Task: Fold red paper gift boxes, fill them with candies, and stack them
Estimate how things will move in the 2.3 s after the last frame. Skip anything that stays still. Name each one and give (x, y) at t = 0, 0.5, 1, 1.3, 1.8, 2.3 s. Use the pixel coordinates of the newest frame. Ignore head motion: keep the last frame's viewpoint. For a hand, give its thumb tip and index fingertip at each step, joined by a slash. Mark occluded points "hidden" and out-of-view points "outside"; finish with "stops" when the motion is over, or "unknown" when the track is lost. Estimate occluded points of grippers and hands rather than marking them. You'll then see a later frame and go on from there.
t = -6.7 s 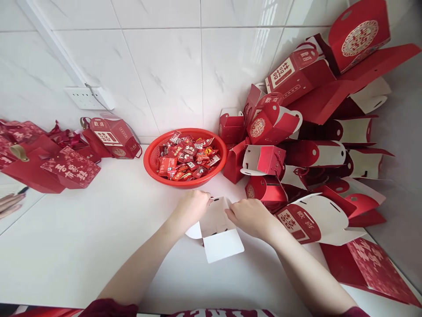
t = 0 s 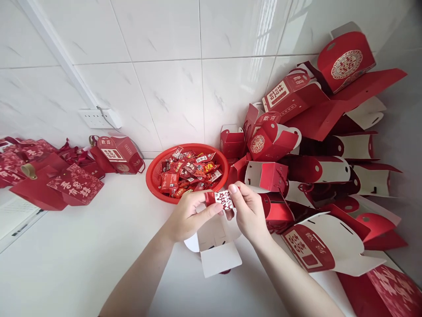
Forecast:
red candy packet with double-happiness print: (221, 199) (211, 193) (214, 212) (215, 224) (211, 247) (213, 247)
left hand: (224, 205)/(227, 214) (209, 187)/(204, 202) (215, 206)/(210, 214) (203, 211)/(202, 213) (203, 220)/(208, 211) (205, 211)/(206, 213)
right hand: (230, 185)/(229, 204) (202, 210)/(204, 211) (217, 212)/(211, 195) (222, 220)/(222, 225) (219, 239)/(213, 246) (215, 234)/(215, 244)

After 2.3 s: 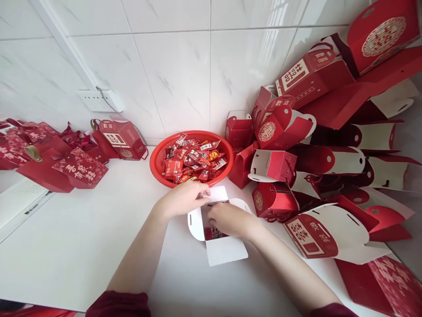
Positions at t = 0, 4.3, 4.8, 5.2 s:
right hand: (217, 220)/(217, 229) (233, 178)/(232, 174) (233, 178)/(232, 174) (236, 174)/(232, 173)

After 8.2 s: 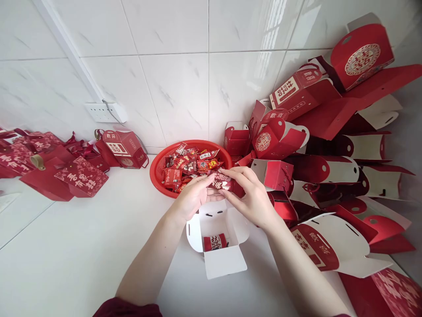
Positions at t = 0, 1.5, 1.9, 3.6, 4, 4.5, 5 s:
red candy packet with white heart label: (221, 182) (223, 181) (225, 183) (212, 229) stops
left hand: (217, 174)/(227, 177) (217, 188)/(218, 189) (216, 188)/(212, 199) (189, 182)/(195, 176) (191, 168)/(190, 164) (182, 168)/(180, 156) (185, 162)/(182, 158)
right hand: (224, 190)/(221, 171) (228, 186)/(231, 187) (230, 194)/(227, 173) (229, 241)/(227, 246) (241, 270)/(230, 256) (243, 259)/(235, 250) (253, 239)/(240, 230)

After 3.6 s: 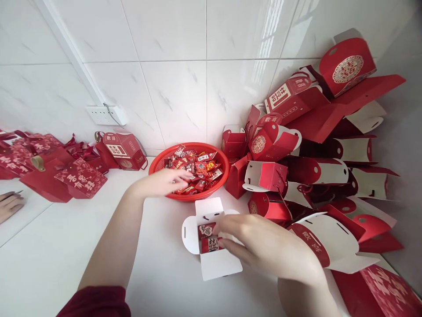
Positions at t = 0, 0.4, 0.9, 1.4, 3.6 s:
left hand: (187, 183)/(193, 177) (189, 169)/(189, 166) (181, 170)/(179, 158) (184, 164)/(181, 160) unknown
right hand: (224, 238)/(222, 244) (235, 266)/(225, 253) (237, 255)/(230, 247) (247, 237)/(235, 228) (234, 185)/(231, 190)

